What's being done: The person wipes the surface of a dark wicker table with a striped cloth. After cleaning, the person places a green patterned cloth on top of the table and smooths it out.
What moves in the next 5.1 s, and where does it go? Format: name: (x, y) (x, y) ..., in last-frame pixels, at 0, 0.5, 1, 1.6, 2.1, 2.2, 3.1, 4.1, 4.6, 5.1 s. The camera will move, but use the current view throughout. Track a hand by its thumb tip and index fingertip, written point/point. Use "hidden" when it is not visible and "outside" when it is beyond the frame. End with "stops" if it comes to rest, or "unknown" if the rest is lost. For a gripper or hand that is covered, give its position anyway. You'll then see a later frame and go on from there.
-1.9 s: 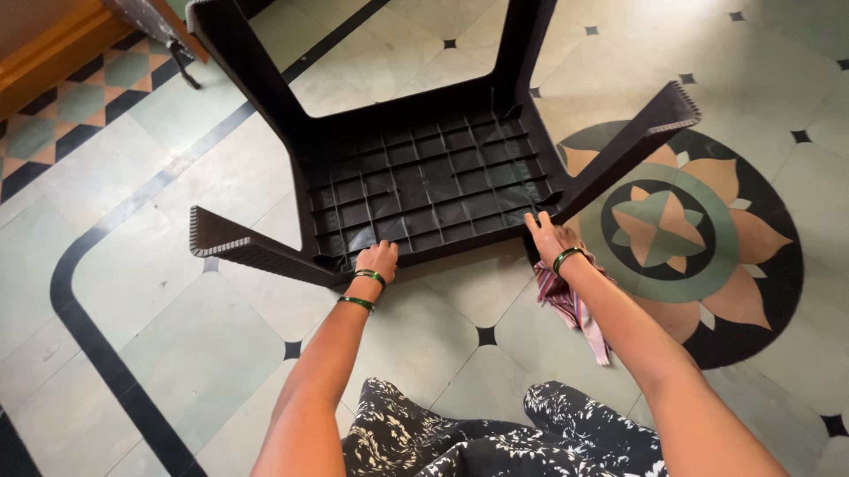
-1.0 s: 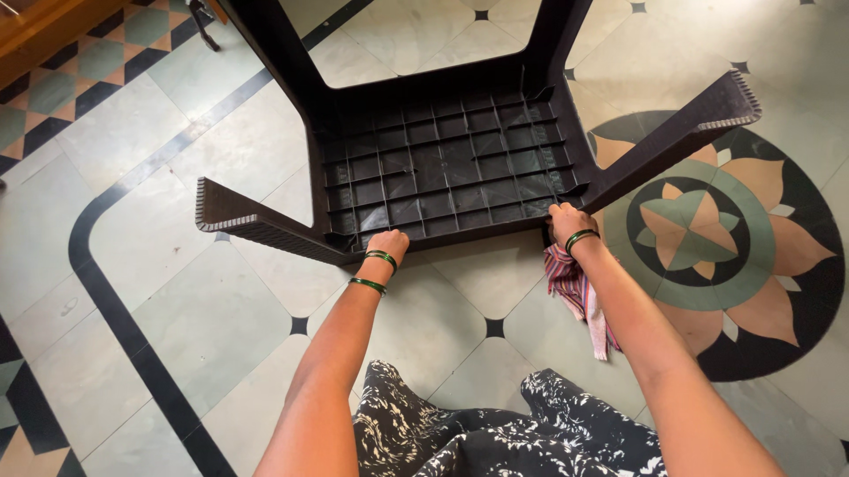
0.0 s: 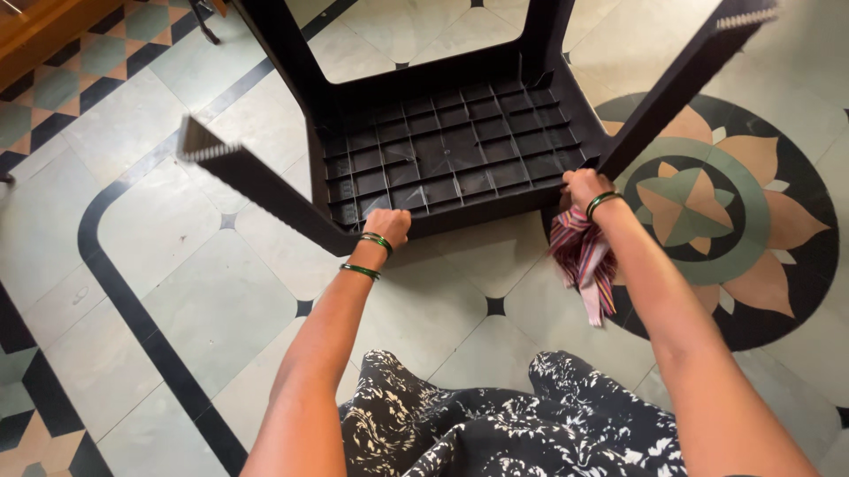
dark wicker plastic table: (448, 148) (465, 148) (491, 175) (509, 186) (519, 190) (522, 190) (510, 190) (525, 163) (541, 100) (540, 78)
red and pink striped cloth: (584, 254) (606, 220) (677, 240) (685, 221) (683, 226) (685, 270) (701, 378) stops
left hand: (401, 231)/(399, 225) (402, 192)/(400, 193) (411, 184)/(407, 191) (413, 118)/(414, 123) (460, 170)/(432, 107) (467, 188)/(444, 116) (326, 211)/(259, 175) (365, 199)/(337, 205) (296, 110)/(252, 105) (321, 101)/(275, 76)
right hand: (567, 187)/(568, 184) (607, 150)/(609, 142) (664, 148)/(668, 136) (689, 102)/(691, 94) (677, 133)/(698, 124) (653, 216)/(655, 209) (666, 203)/(688, 175) (672, 166)/(702, 165) (764, 61)/(812, 70) (739, 61)/(784, 47)

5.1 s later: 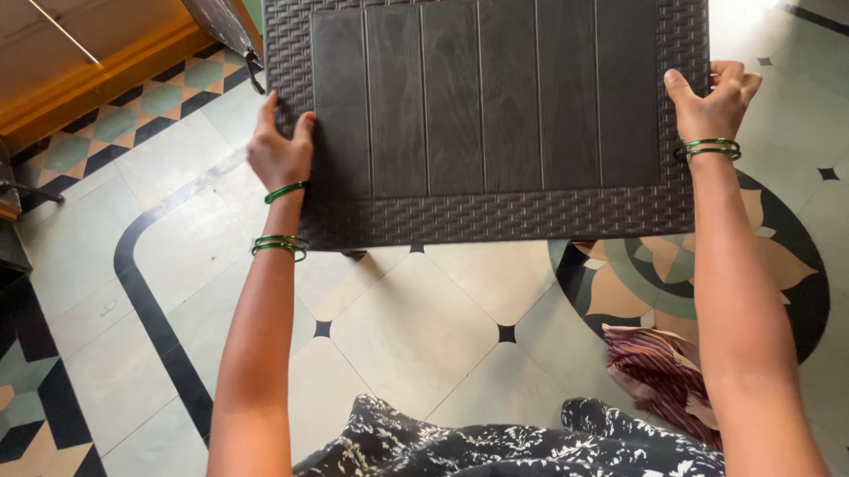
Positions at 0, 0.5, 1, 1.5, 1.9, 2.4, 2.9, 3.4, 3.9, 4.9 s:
dark wicker plastic table: (484, 95) (488, 58) (491, 66) (481, 60) (457, 43) stops
red and pink striped cloth: (663, 378) (663, 378) (663, 378) (663, 378) (663, 378) (679, 394) (613, 306) (507, 164) (486, 156) (566, 110)
left hand: (307, 116)/(271, 96) (326, 115)/(294, 89) (325, 112)/(302, 96) (318, 131)/(288, 114) (326, 127)/(295, 106) (445, 125)/(420, 116) (471, 120)/(438, 91) (446, 104)/(467, 108) (501, 83)/(485, 80) (460, 24)/(471, 31)
right hand: (673, 83)/(712, 70) (675, 92)/(711, 73) (687, 99)/(712, 95) (689, 99)/(705, 89) (527, 206)/(525, 175) (667, 376)/(674, 345) (609, 290)/(608, 278) (523, 80)/(521, 71) (629, 14)/(625, 39) (720, 62)/(711, 68)

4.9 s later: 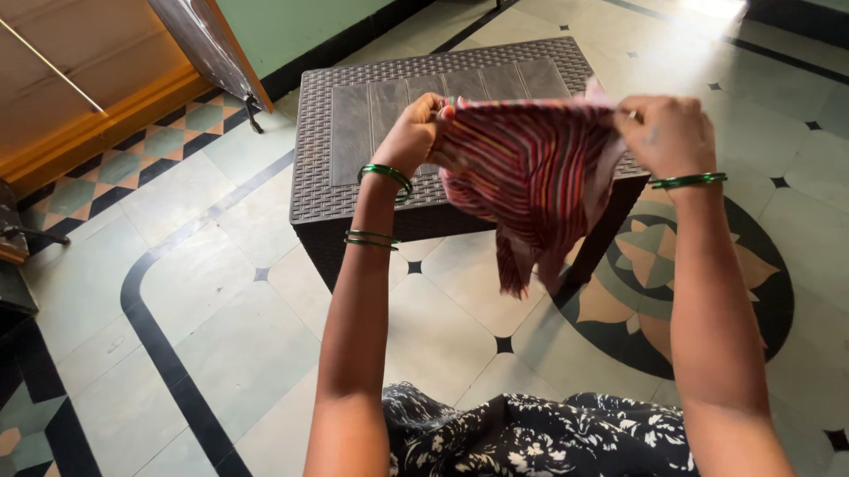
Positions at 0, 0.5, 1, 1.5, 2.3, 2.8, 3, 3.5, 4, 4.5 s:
red and pink striped cloth: (531, 170) (511, 168) (460, 190) (536, 150) (345, 140) (552, 113) (558, 143) (363, 209) (528, 174) (534, 90)
left hand: (450, 113)/(456, 115) (403, 128)/(386, 106) (333, 145)/(326, 143) (340, 155)/(324, 156) (323, 154)/(308, 151) (322, 150)/(307, 148) (318, 148)/(308, 148) (309, 151)/(308, 157) (329, 166)/(305, 161) (335, 162)/(306, 150)
right hand: (625, 125)/(621, 127) (518, 156)/(559, 124) (402, 200)/(381, 179) (560, 145)/(567, 109) (355, 136)/(350, 118) (582, 113)/(599, 91) (589, 146)/(607, 124) (372, 227)/(369, 205) (543, 184)/(551, 158) (544, 89)/(564, 66)

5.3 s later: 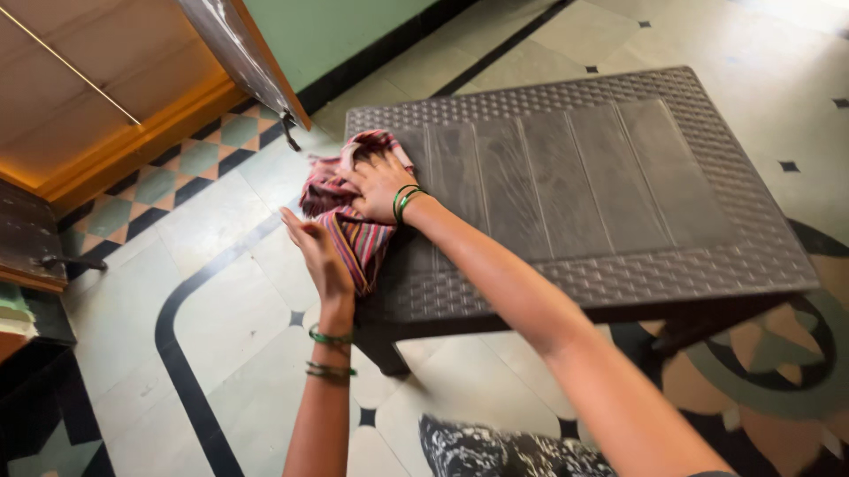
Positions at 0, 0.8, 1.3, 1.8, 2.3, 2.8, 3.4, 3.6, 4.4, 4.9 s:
dark wicker plastic table: (535, 183) (535, 183) (535, 183) (535, 183) (535, 183) (535, 183) (535, 183) (535, 183) (519, 170) (571, 157)
red and pink striped cloth: (352, 205) (706, 305) (519, 314) (623, 324) (808, 309) (682, 377) (641, 382) outside (683, 331) (669, 240)
left hand: (309, 227)/(284, 212) (360, 223)/(347, 203) (392, 236)/(364, 218) (390, 237)/(377, 222) (392, 238)/(375, 224) (404, 243)/(386, 228) (396, 241)/(375, 224) (396, 242)/(379, 221) (346, 245)/(359, 238) (411, 251)/(421, 247)
right hand: (352, 204)/(339, 172) (699, 302)/(719, 276) (519, 345)/(514, 315) (617, 359)/(590, 341) (812, 318)/outside (723, 364)/(739, 344) (660, 367)/(644, 335) outside (741, 299)/(741, 287) (692, 242)/(672, 221)

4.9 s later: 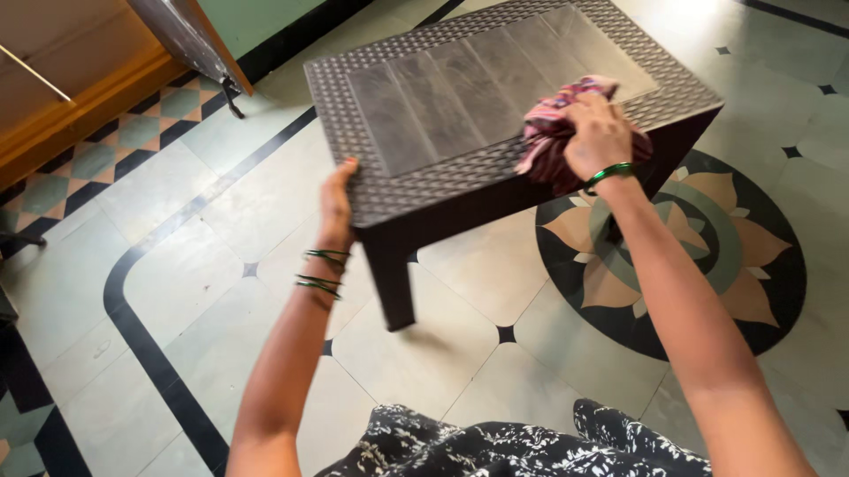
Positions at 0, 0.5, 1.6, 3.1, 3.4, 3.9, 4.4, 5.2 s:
dark wicker plastic table: (494, 90) (597, 74) (723, 125) (757, 126) (764, 118) (758, 127) stops
red and pink striped cloth: (564, 130) (623, 166) (831, 241) outside outside outside outside outside
left hand: (350, 164)/(361, 166) (508, 206)/(497, 224) (534, 174)/(513, 161) (601, 167)/(573, 141) (602, 166)/(567, 139) (604, 169)/(571, 142) (595, 171)/(565, 144) outside
right hand: (580, 129)/(565, 113) (651, 133)/(637, 106) (845, 234)/outside outside outside outside outside outside

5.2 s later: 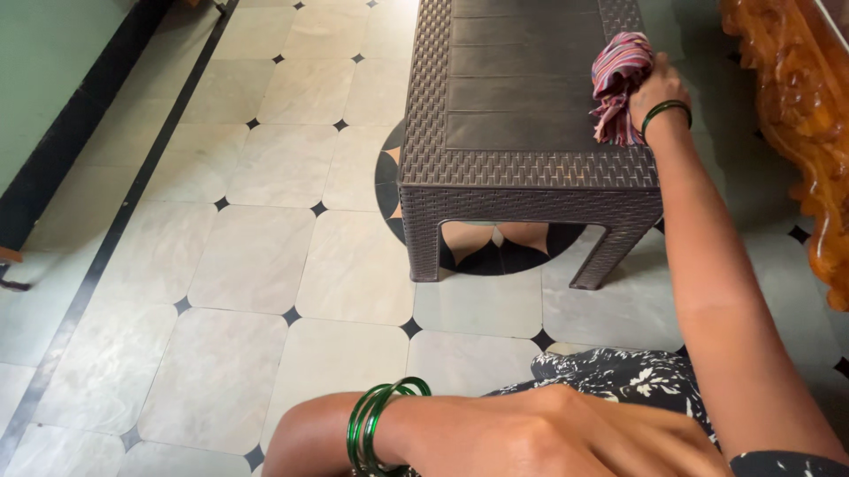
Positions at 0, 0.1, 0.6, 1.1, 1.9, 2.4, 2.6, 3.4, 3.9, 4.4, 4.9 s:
red and pink striped cloth: (618, 85) (618, 81) (615, 88) (492, 164) (459, 287) (605, 106) (489, 158) (581, 162) (618, 117) (636, 95) (462, 235)
left hand: (640, 475)/(663, 475) outside (460, 130)/(468, 131) (412, 145)/(405, 132) (406, 146)/(399, 121) (407, 145)/(399, 120) (407, 143)/(400, 118) (410, 143)/(404, 118) stops
right hand: (644, 84)/(656, 63) (644, 83)/(658, 60) (646, 85)/(653, 53) (522, 163)/(509, 129) (491, 245)/(441, 240) (536, 136)/(555, 87) (459, 192)/(460, 164) (584, 190)/(599, 166) (576, 143)/(558, 128) (589, 118)/(583, 94) (483, 197)/(450, 201)

